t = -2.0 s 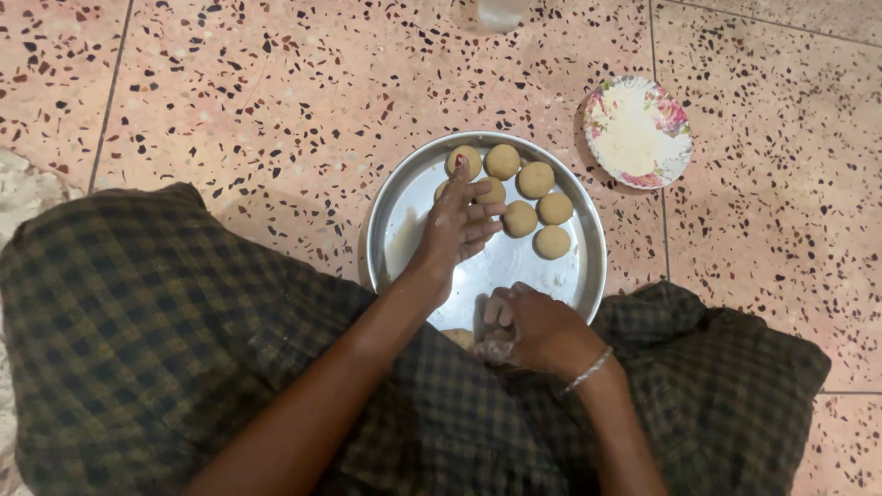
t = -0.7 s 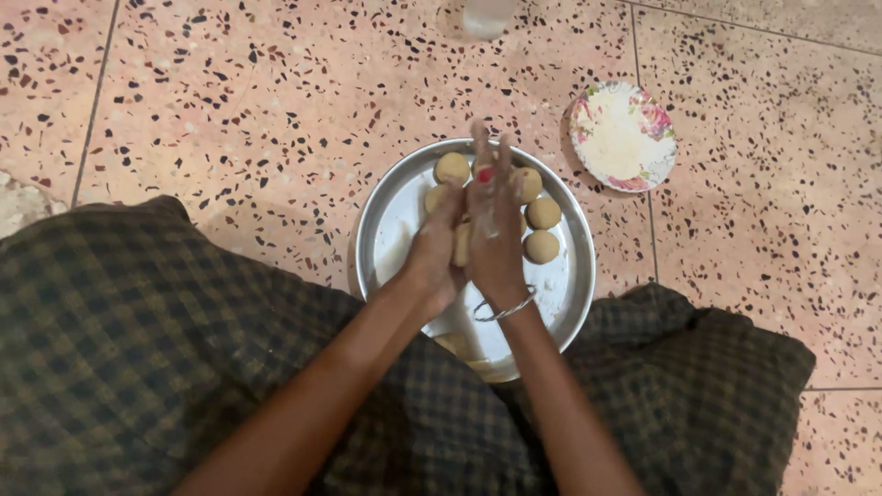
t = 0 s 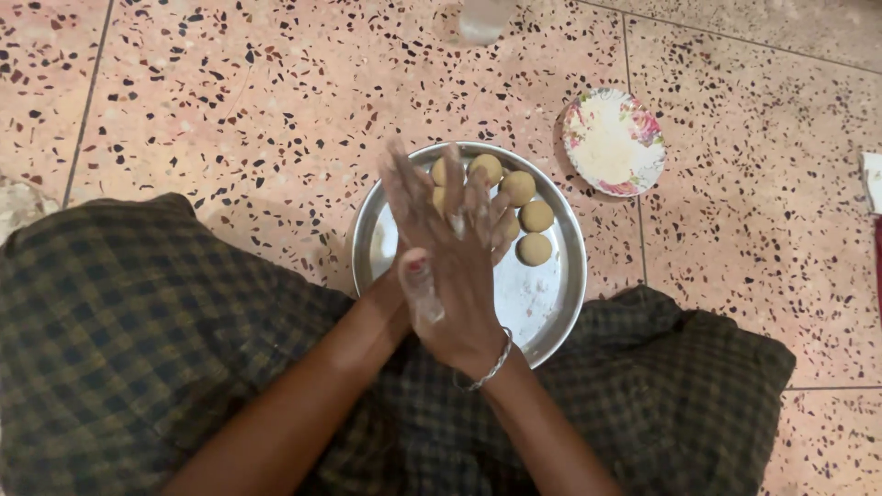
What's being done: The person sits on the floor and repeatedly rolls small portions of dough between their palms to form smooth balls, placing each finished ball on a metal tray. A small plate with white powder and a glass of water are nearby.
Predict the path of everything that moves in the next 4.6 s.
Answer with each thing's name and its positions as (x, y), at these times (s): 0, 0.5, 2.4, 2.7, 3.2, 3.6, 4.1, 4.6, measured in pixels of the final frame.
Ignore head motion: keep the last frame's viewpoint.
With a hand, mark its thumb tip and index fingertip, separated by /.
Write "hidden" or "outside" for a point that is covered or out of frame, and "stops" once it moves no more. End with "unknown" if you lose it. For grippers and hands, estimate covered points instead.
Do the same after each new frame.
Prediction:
dough ball: hidden hidden (494, 272) (461, 289) (460, 281) (467, 277) hidden hidden
left hand: (401, 175)/(456, 153) (437, 180)/(473, 156) (453, 178)/(512, 175) (433, 179)/(487, 171) (413, 166)/(469, 161) (439, 185)/(488, 165) (445, 198)/(471, 153) (442, 193)/(486, 169)
right hand: (420, 250)/(410, 172) (455, 238)/(443, 164) (598, 208)/(546, 139) (513, 252)/(502, 163) (499, 246)/(494, 165) (513, 242)/(505, 153) (479, 250)/(481, 164) (486, 230)/(485, 156)

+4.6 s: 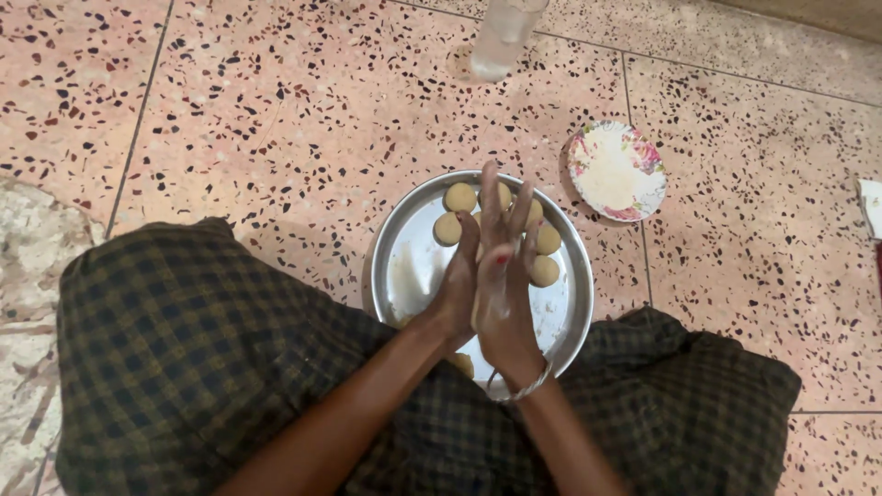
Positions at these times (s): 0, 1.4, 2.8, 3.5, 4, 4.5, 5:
dough ball: hidden (507, 297) (500, 295) (493, 297) (473, 314) (501, 301) (506, 308)
left hand: (460, 222)/(499, 199) (475, 213)/(505, 208) (460, 207)/(519, 211) (471, 212)/(520, 203) (453, 216)/(492, 192) (468, 215)/(512, 201) (482, 221)/(528, 222)
right hand: (504, 255)/(500, 188) (549, 225)/(543, 171) (535, 227)/(533, 168) (536, 239)/(531, 168) (500, 272)/(494, 193) (576, 241)/(571, 169) (556, 242)/(547, 173)

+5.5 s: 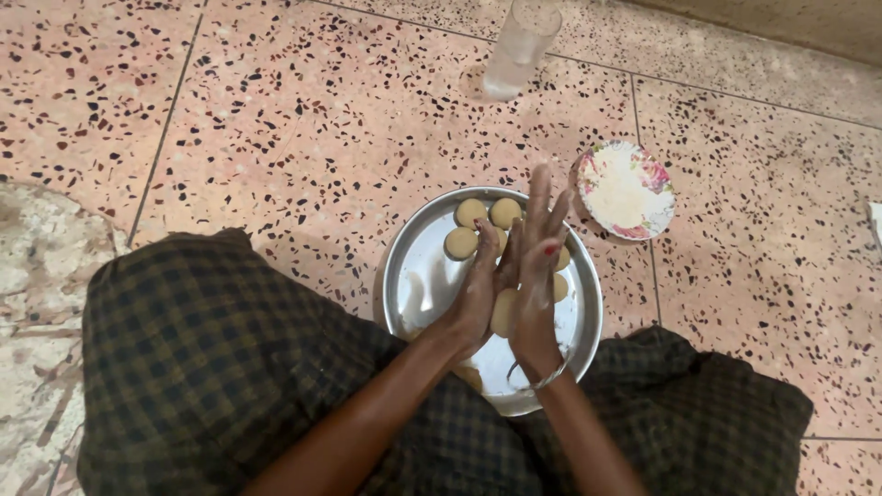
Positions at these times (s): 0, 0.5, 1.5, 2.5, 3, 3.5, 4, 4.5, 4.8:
left hand: (478, 227)/(518, 226) (476, 228)/(523, 224) (476, 228)/(522, 232) (473, 221)/(521, 232) (490, 230)/(525, 237) (479, 226)/(530, 231) (481, 230)/(528, 241) (476, 229)/(509, 227) (474, 221)/(535, 238)
right hand: (550, 249)/(545, 183) (558, 234)/(553, 171) (559, 247)/(557, 192) (549, 260)/(551, 196) (565, 256)/(567, 201) (575, 248)/(573, 184) (568, 257)/(560, 179) (551, 260)/(551, 183) (545, 268)/(542, 198)

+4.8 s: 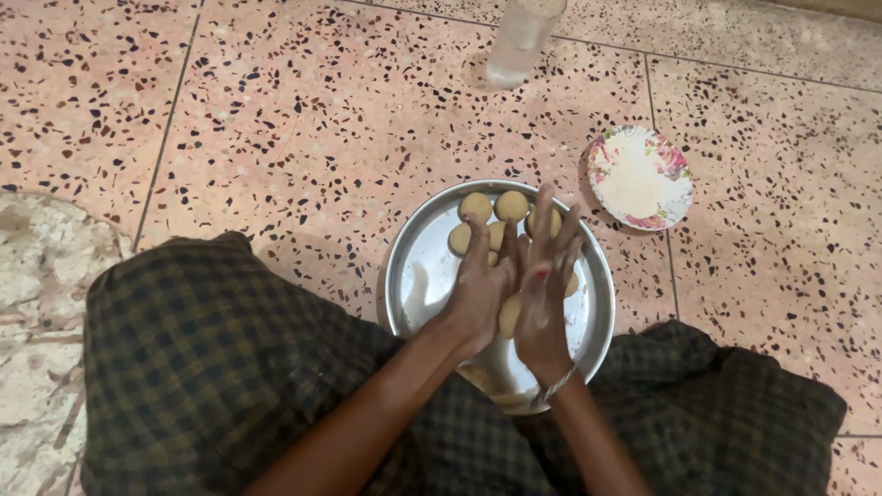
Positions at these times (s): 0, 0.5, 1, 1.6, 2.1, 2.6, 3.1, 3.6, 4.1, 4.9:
right hand: (539, 263)/(538, 188) (536, 266)/(542, 189) (545, 261)/(542, 186) (560, 237)/(560, 175) (560, 226)/(566, 159) (566, 228)/(571, 171) (561, 238)/(566, 172) (580, 234)/(578, 161) (570, 229)/(569, 166) (542, 262)/(536, 193)

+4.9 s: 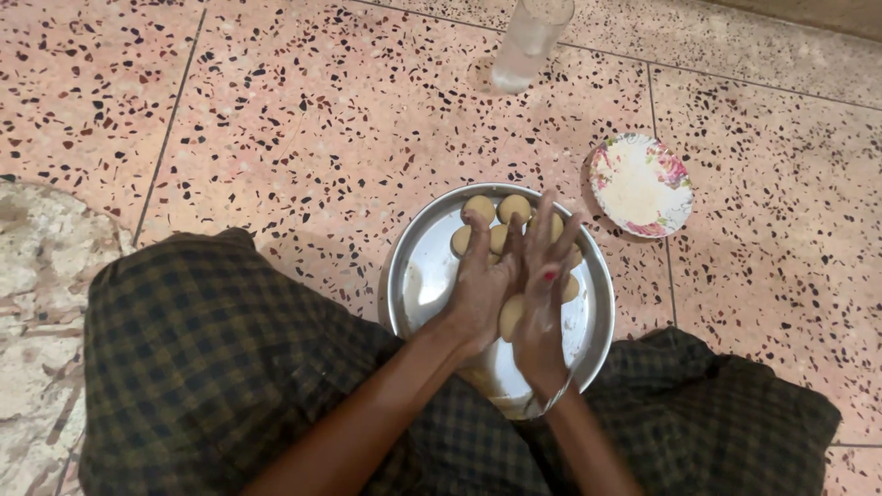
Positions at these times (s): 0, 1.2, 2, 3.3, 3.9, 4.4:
dough ball: (511, 318) hidden (492, 294) (525, 291) stops
dough piece: hidden hidden hidden hidden (479, 287) (499, 293)
left hand: (468, 213)/(542, 223) (467, 220)/(521, 211) (433, 210)/(508, 218) (413, 203)/(436, 213) (424, 213)/(444, 220) (511, 252)/(523, 230)
right hand: (549, 264)/(542, 196) (527, 242)/(535, 176) (505, 302)/(506, 270) (470, 331)/(455, 306) (487, 290)/(484, 281) (544, 249)/(547, 202)

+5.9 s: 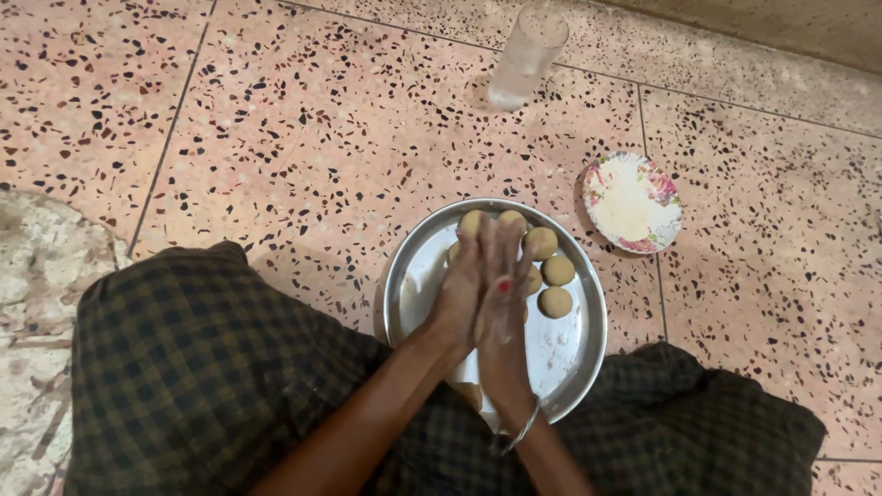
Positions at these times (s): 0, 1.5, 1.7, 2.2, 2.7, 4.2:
dough piece: hidden (504, 297) (482, 322) hidden hidden (488, 327)
left hand: (463, 239)/(493, 233) (481, 244)/(493, 219) (451, 229)/(482, 214) (465, 246)/(499, 233) (440, 227)/(495, 217) (456, 231)/(512, 226)
right hand: (506, 276)/(495, 222) (537, 237)/(515, 203) (509, 277)/(498, 236) (507, 269)/(498, 215) (482, 279)/(475, 219) (509, 280)/(501, 219)

